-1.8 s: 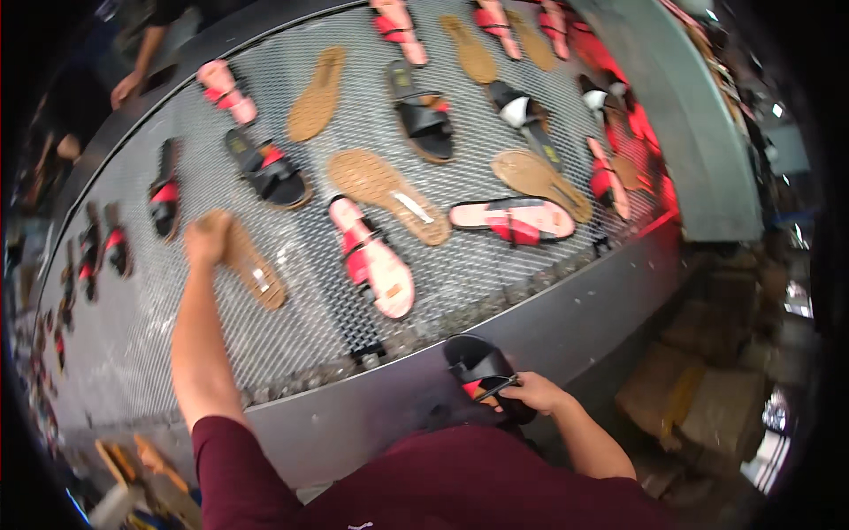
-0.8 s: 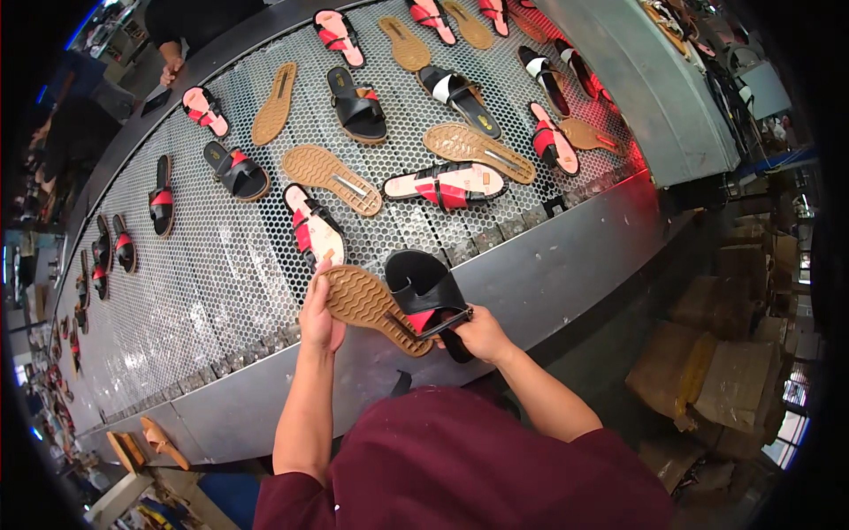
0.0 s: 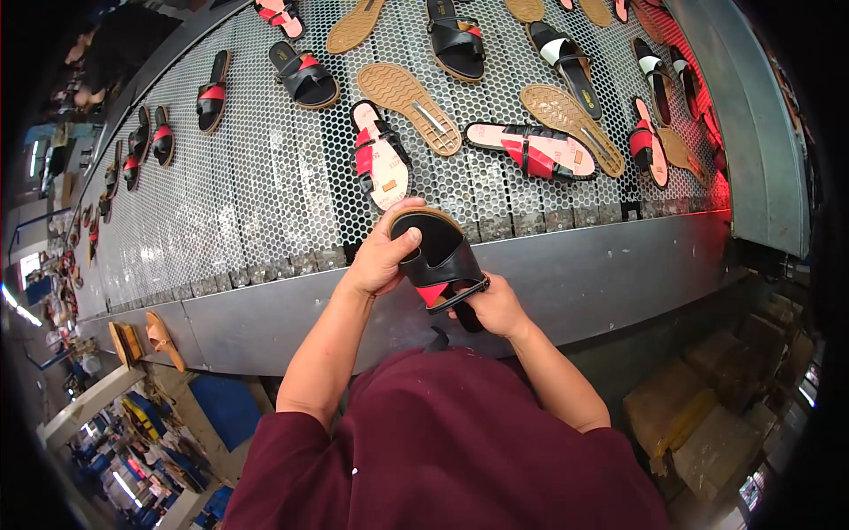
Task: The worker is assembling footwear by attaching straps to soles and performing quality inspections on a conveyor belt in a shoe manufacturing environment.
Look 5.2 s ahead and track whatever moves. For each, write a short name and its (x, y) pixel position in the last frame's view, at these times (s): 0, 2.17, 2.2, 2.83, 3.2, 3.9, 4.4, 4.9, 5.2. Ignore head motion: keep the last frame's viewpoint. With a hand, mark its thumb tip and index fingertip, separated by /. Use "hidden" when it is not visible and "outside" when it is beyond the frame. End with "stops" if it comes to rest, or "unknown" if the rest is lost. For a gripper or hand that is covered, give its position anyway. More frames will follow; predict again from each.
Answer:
tan rubber sole: (431, 252) (484, 286) (490, 284) (501, 287) (500, 287) (539, 278) (564, 259) (557, 244) (510, 221)
black and red sandal upper: (439, 268) (477, 286) (483, 284) (497, 284) (498, 285) (536, 277) (563, 259) (556, 244) (511, 219)
left hand: (419, 230)/(422, 202) (488, 309)/(502, 269) (489, 309)/(502, 268) (504, 314)/(517, 264) (510, 312)/(524, 263) (539, 262)/(529, 252) (518, 260)/(508, 229) (528, 274)/(524, 273) (496, 258)/(498, 246)
right hand: (454, 286)/(447, 288) (510, 296)/(522, 266) (510, 297)/(520, 264) (526, 312)/(529, 259) (527, 305)/(534, 259) (560, 266)/(558, 240) (554, 251)/(543, 240) (550, 229)/(538, 220) (555, 254)/(539, 248)

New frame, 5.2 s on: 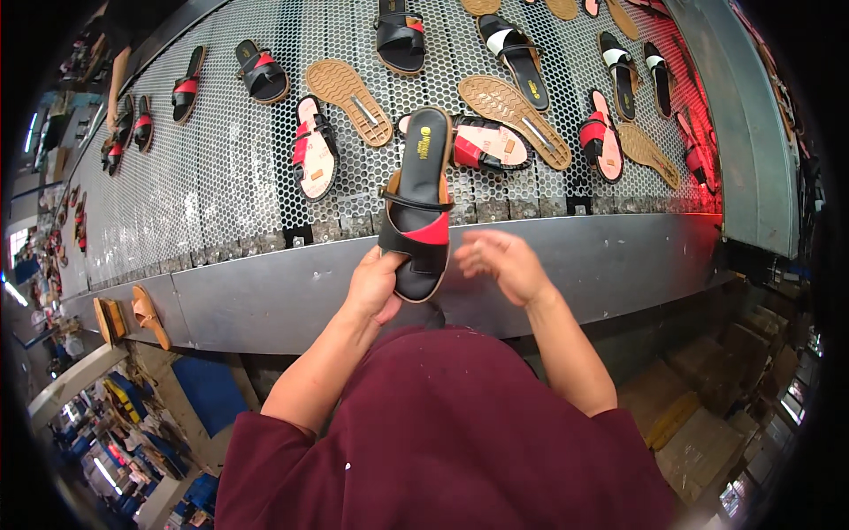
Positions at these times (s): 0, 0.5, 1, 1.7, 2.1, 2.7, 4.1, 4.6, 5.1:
tan rubber sole: (421, 209) (426, 205) (294, 47) (299, 30) stops
black and red sandal upper: (421, 207) (426, 203) (294, 43) (300, 25) stops
black and white sandal: (513, 58) (513, 58) (513, 58) (549, 61) (528, 219) (495, 255) (512, 268) (515, 268) (520, 271)
left hand: (410, 245)/(416, 234) (419, 245)/(430, 235) (290, 70)/(300, 67) (413, 91)/(412, 91) (476, 129)/(486, 127) (461, 198)/(470, 192) (491, 249)/(493, 214) (496, 250)/(507, 211) (501, 252)/(512, 219)
right hand: (471, 244)/(459, 237) (450, 268)/(443, 277) (532, 177)/(541, 165) (567, 52)/(568, 48) (562, 225)/(571, 220) (502, 229)/(508, 197) (512, 249)/(519, 213) (515, 247)/(522, 214) (519, 247)/(522, 217)

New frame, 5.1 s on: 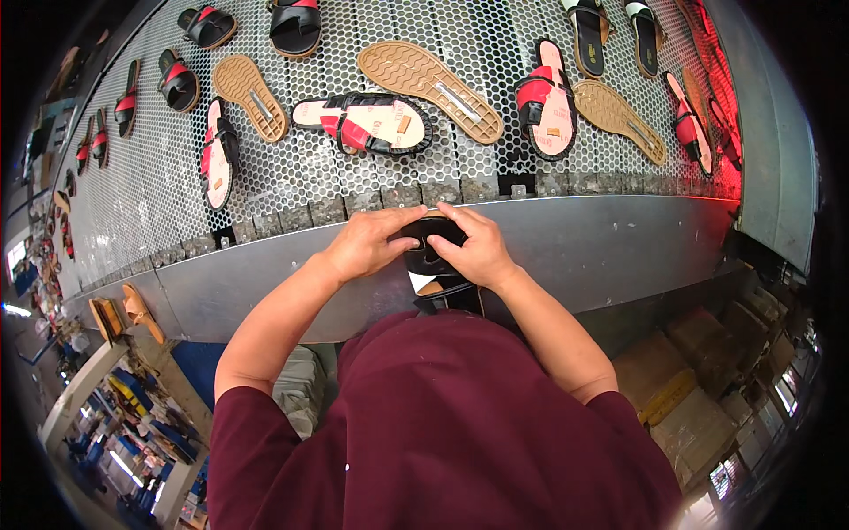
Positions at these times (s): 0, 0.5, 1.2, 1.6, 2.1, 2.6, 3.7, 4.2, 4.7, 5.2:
black and white sandal: (440, 266) (448, 265) (461, 263) (464, 266) (493, 255) (545, 256) (558, 255) (563, 269) (574, 270) (579, 278)
left hand: (414, 247)/(424, 209) (419, 247)/(427, 209) (439, 239)/(440, 207) (443, 239)/(441, 214) (464, 217)/(459, 194) (498, 195)/(495, 166) (502, 184)/(497, 167) (513, 207)/(506, 190) (520, 212)/(511, 196) (545, 226)/(540, 199)
right hand: (434, 241)/(440, 204) (440, 241)/(449, 204) (457, 232)/(465, 207) (457, 235)/(462, 210) (484, 210)/(482, 199) (519, 182)/(509, 178) (552, 199)/(540, 196) (556, 222)/(548, 213) (568, 218)/(564, 216) (567, 228)/(559, 225)

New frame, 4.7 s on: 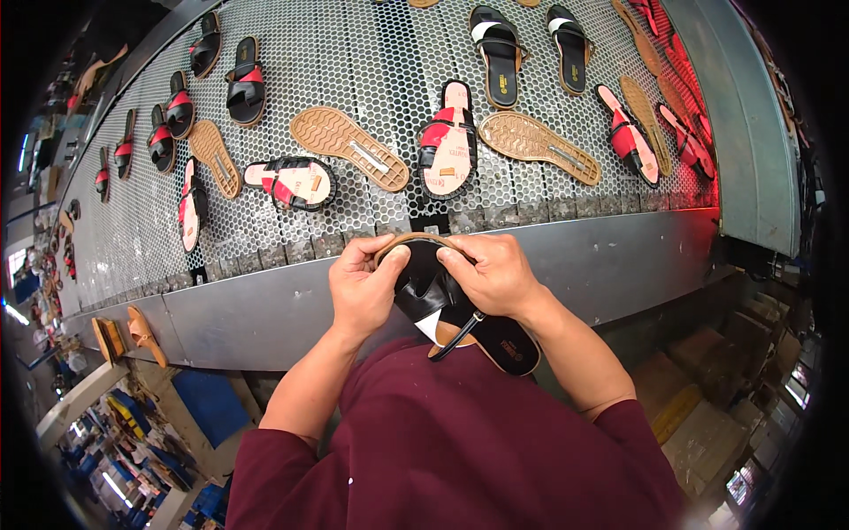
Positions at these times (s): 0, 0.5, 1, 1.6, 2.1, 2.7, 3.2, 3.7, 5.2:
black and white sandal: (458, 303) (471, 311) (478, 312) (489, 313) (497, 311) (515, 267) (537, 253) (526, 230) (567, 241)
left hand: (401, 253)/(394, 239) (430, 263)/(428, 239) (439, 270)/(437, 257) (456, 271)/(454, 259) (466, 272)/(465, 262) (471, 222)/(473, 199) (501, 189)/(509, 181) (514, 148)/(515, 134) (564, 167)/(564, 160)
right hand: (441, 255)/(444, 252) (449, 263)/(448, 261) (464, 277)/(461, 270) (474, 272)/(472, 277) (482, 271)/(475, 271) (520, 212)/(513, 212) (528, 176)/(515, 175) (543, 151)/(535, 132) (577, 152)/(564, 146)

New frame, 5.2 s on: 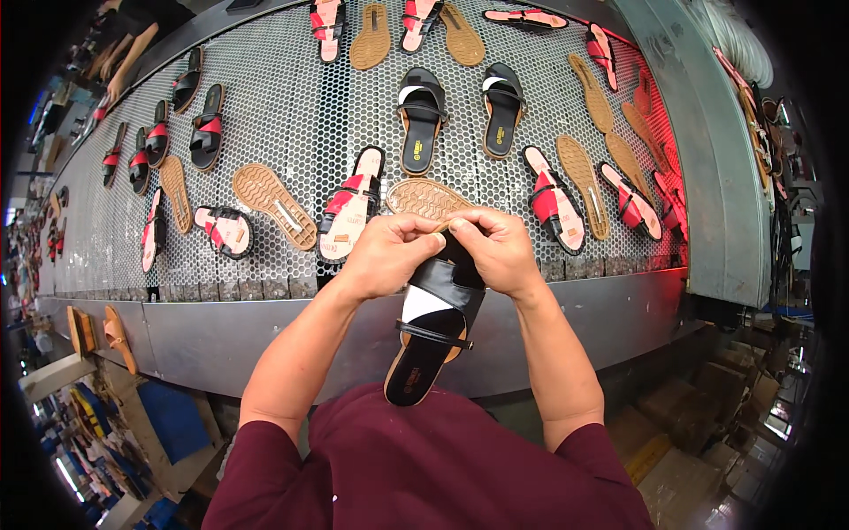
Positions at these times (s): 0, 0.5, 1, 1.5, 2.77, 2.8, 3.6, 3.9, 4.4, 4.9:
black and white sandal: (435, 314) (442, 307) (449, 307) (462, 294) (471, 310) (473, 310) (514, 312) (521, 320) (489, 335) (227, 361)
left hand: (439, 240)/(445, 232) (438, 231)/(447, 222) (441, 233)/(449, 219) (456, 324)/(457, 282) (476, 339)/(482, 316) (478, 341)/(484, 318) (523, 344)/(525, 327) (527, 351)/(528, 331) (495, 359)/(494, 340) (239, 360)/(240, 358)
right hand: (454, 225)/(445, 218) (469, 237)/(459, 216) (478, 225)/(467, 221) (505, 233)/(495, 218) (522, 261)/(511, 260) (524, 259)/(514, 262) (557, 237)/(545, 238) (567, 241)/(549, 228) (523, 256)/(514, 252) (462, 173)/(484, 156)

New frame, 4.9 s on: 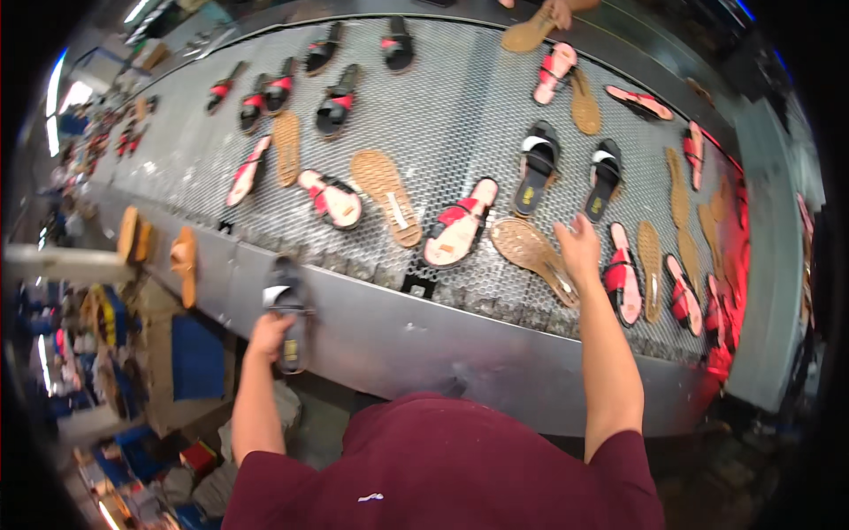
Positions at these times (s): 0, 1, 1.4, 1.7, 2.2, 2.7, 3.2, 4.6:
black and white sandal: (285, 314) (265, 300) stops
black and white sandal: (536, 167) (505, 297) (494, 344) (495, 347) (499, 348) (500, 350) (506, 352) (520, 356)
left hand: (299, 317)/(300, 316) (471, 229)/(485, 226) (487, 295)/(496, 291) (487, 322)/(496, 296) (485, 332)/(500, 294) (489, 336)/(507, 300) (496, 337)/(511, 303) (517, 334)/(528, 305)
right hand: (557, 227)/(577, 216) (536, 316)/(540, 303) (524, 338)/(541, 299) (512, 329)/(520, 307) (506, 334)/(519, 300) (510, 334)/(522, 302) (515, 329)/(526, 314) (534, 333)/(544, 316)

